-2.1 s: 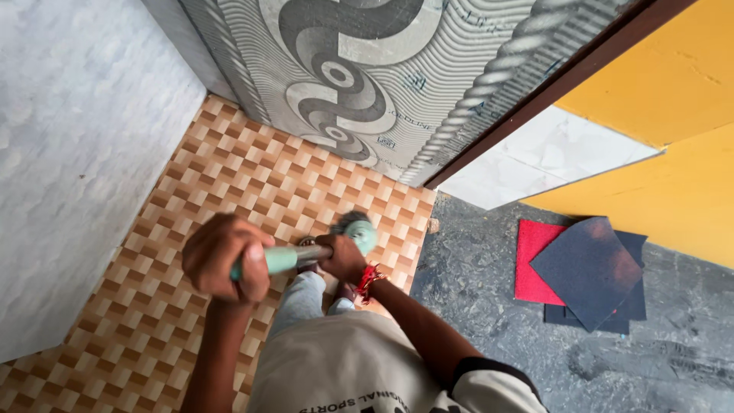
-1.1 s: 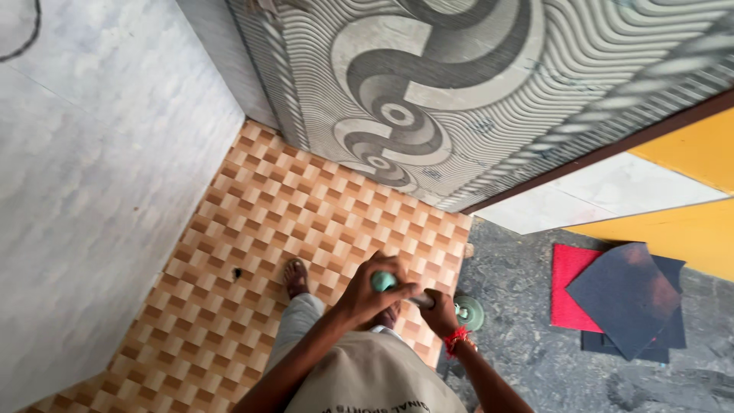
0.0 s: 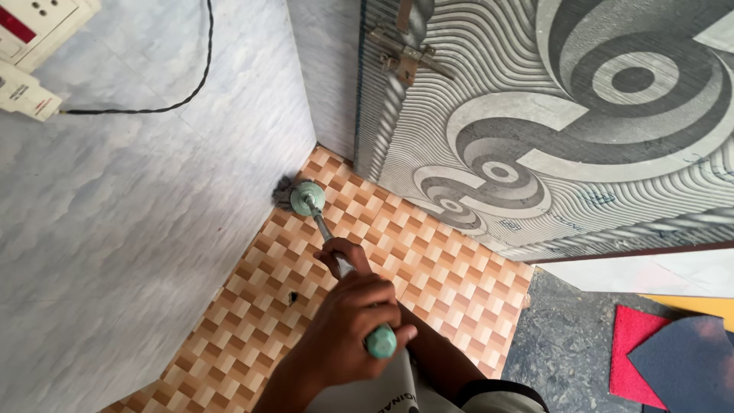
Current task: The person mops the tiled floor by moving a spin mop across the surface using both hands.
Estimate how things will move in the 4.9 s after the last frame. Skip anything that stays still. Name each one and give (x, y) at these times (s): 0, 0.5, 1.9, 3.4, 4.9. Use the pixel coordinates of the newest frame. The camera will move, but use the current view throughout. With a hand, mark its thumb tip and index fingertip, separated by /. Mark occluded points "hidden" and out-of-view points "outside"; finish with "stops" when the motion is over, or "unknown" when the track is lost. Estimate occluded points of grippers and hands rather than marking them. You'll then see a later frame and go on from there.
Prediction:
spin mop with mint green and steel handle: (326, 233) (348, 262) (382, 259) (351, 271) (397, 284)
left hand: (414, 336)/(387, 338) (379, 297)/(363, 303) (392, 268)/(377, 276) (320, 292)/(327, 298) (371, 304)/(373, 310)
right hand: (314, 252)/(324, 250) (330, 265)/(340, 264) (363, 255)/(373, 260) (345, 265)/(353, 265) (393, 287)/(394, 280)

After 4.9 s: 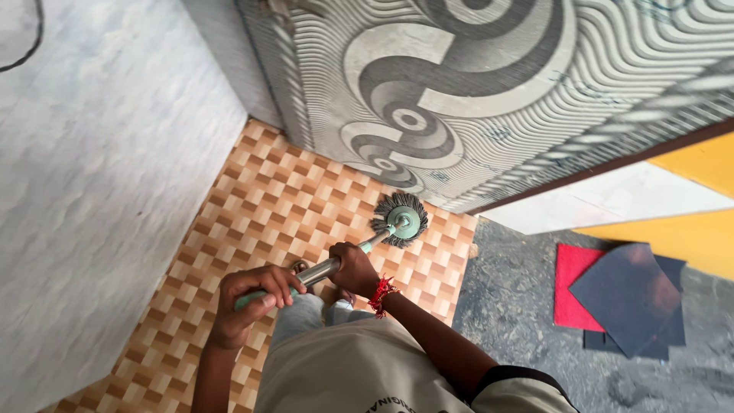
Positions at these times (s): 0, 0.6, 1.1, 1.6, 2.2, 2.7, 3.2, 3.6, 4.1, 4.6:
spin mop with mint green and steel handle: (323, 270) (347, 256) (324, 222) (245, 167) (157, 137) (177, 156) (291, 206) (364, 229) (364, 210) (235, 144)
left hand: (271, 302)/(278, 306) (300, 252)/(304, 278) (288, 208)/(275, 232) (168, 117)/(165, 140) (40, 52)/(39, 97) (37, 68)/(55, 117) (207, 148)/(213, 176) (321, 211)/(319, 210) (340, 207)/(343, 205) (191, 128)/(191, 122)
right hand: (332, 270)/(333, 262) (342, 249)/(345, 244) (321, 222)/(332, 219) (252, 183)/(262, 175) (178, 162)/(186, 157) (199, 176)/(206, 177) (295, 222)/(299, 219) (369, 239)/(374, 236) (369, 224)/(374, 207) (257, 166)/(248, 143)

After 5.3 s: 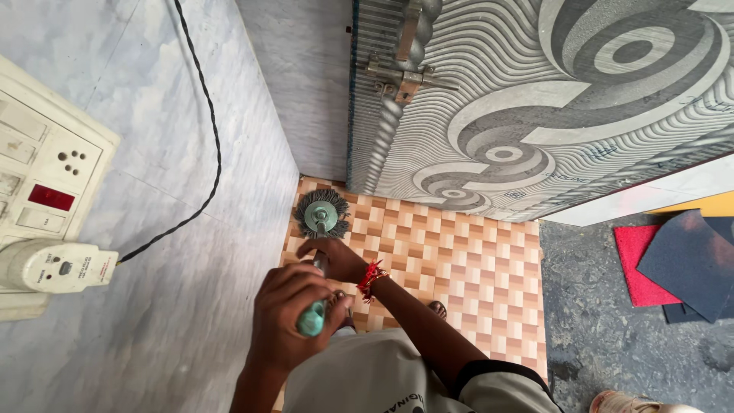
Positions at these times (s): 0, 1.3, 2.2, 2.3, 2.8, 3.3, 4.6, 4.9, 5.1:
spin mop with mint green and steel handle: (320, 263) (479, 261) (491, 271) (482, 265) (424, 245) (318, 274) (425, 289) (479, 290) (514, 288)
left hand: (346, 298)/(329, 297) (483, 249)/(480, 250) (485, 269)/(488, 265) (476, 264)/(477, 260) (418, 235)/(413, 249) (322, 294)/(307, 312) (436, 300)/(410, 300) (496, 295)/(471, 291) (534, 291)/(512, 285)
right hand: (308, 264)/(300, 255) (460, 268)/(464, 260) (487, 281)/(488, 274) (481, 276)/(480, 268) (412, 259)/(407, 243) (308, 281)/(292, 267) (406, 295)/(404, 287) (452, 293)/(454, 291) (487, 292)/(488, 290)

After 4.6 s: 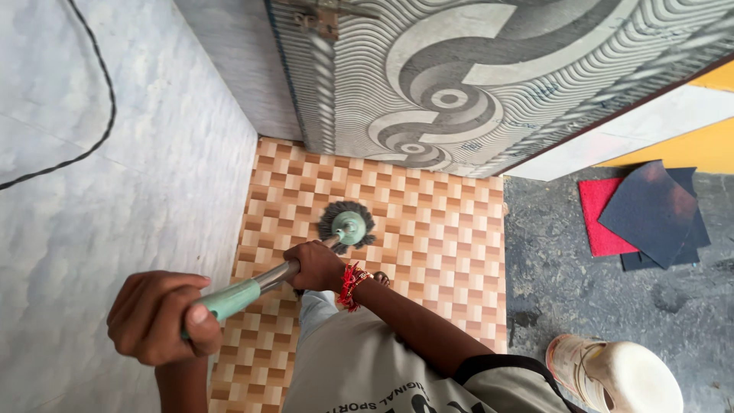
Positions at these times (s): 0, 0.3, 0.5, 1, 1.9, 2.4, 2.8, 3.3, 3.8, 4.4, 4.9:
spin mop with mint green and steel handle: (280, 273) (349, 269) (392, 265) (449, 275) (428, 253) (374, 221) (362, 226) (394, 211) (431, 218) (377, 240) (294, 232)
left hand: (195, 296)/(201, 293) (290, 283)/(293, 277) (351, 273)/(350, 266) (422, 275)/(431, 273) (423, 256)/(424, 261) (393, 262)/(373, 273) (383, 236)/(366, 238) (396, 183)/(392, 185) (418, 201)/(421, 202) (359, 235)/(361, 235) (274, 211)/(275, 223)
right hand: (292, 277)/(293, 268) (349, 271)/(353, 269) (388, 267)/(391, 265) (445, 276)/(448, 270) (419, 258)/(417, 249) (345, 254)/(346, 244) (344, 244)/(349, 238) (381, 220)/(380, 215) (424, 228)/(429, 226) (370, 250)/(373, 236) (284, 246)/(288, 228)

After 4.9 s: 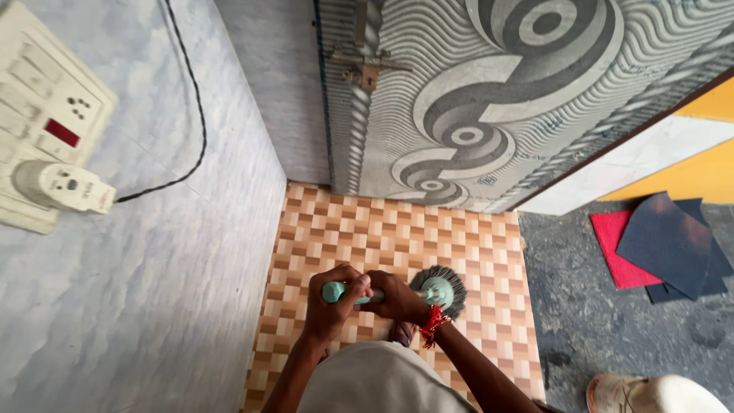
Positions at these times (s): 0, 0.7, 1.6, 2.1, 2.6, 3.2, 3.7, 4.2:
spin mop with mint green and steel handle: (375, 296) (289, 311) (218, 332) (242, 343) (297, 329) (379, 318) (457, 283) (492, 322)
left hand: (366, 280)/(366, 291) (300, 299)/(289, 321) (217, 325)/(202, 357) (242, 344)/(219, 369) (326, 338)/(313, 348) (375, 305)/(376, 314) (459, 254)/(459, 265) (484, 326)/(485, 324)
right hand: (359, 309)/(360, 290) (284, 318)/(281, 294) (233, 334)/(239, 320) (259, 340)/(258, 320) (290, 330)/(290, 320) (370, 322)/(372, 314) (440, 290)/(442, 287) (490, 328)/(488, 319)

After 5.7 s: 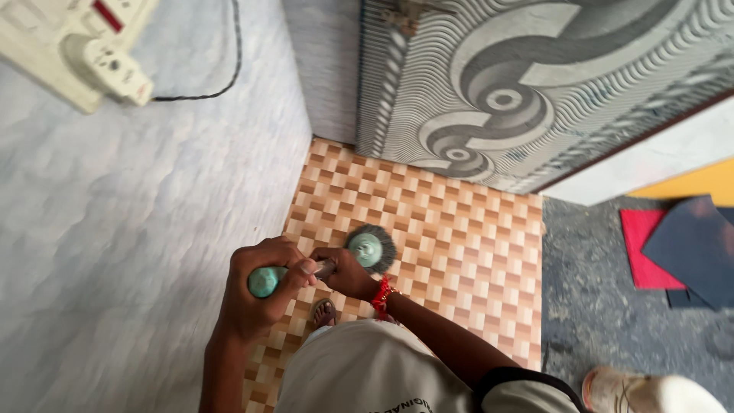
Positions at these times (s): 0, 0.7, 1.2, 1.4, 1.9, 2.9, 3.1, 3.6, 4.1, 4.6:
spin mop with mint green and steel handle: (325, 268) (297, 254) (301, 256) (302, 257) (354, 254) (446, 261) (443, 262) (423, 253) (365, 247) (263, 243)
left hand: (311, 268)/(305, 284) (300, 264)/(289, 276) (279, 242)/(270, 259) (254, 230)/(253, 248) (290, 217)/(295, 231) (425, 228)/(430, 236) (421, 234)/(422, 245) (401, 228)/(403, 238) (347, 228)/(351, 238) (234, 214)/(234, 230)
right hand: (322, 276)/(311, 267) (302, 262)/(297, 260) (300, 261)/(297, 258) (309, 264)/(303, 255) (360, 269)/(357, 266) (442, 278)/(443, 270) (441, 276)/(445, 270) (425, 266)/(428, 258) (354, 254)/(357, 234) (250, 260)/(254, 236)

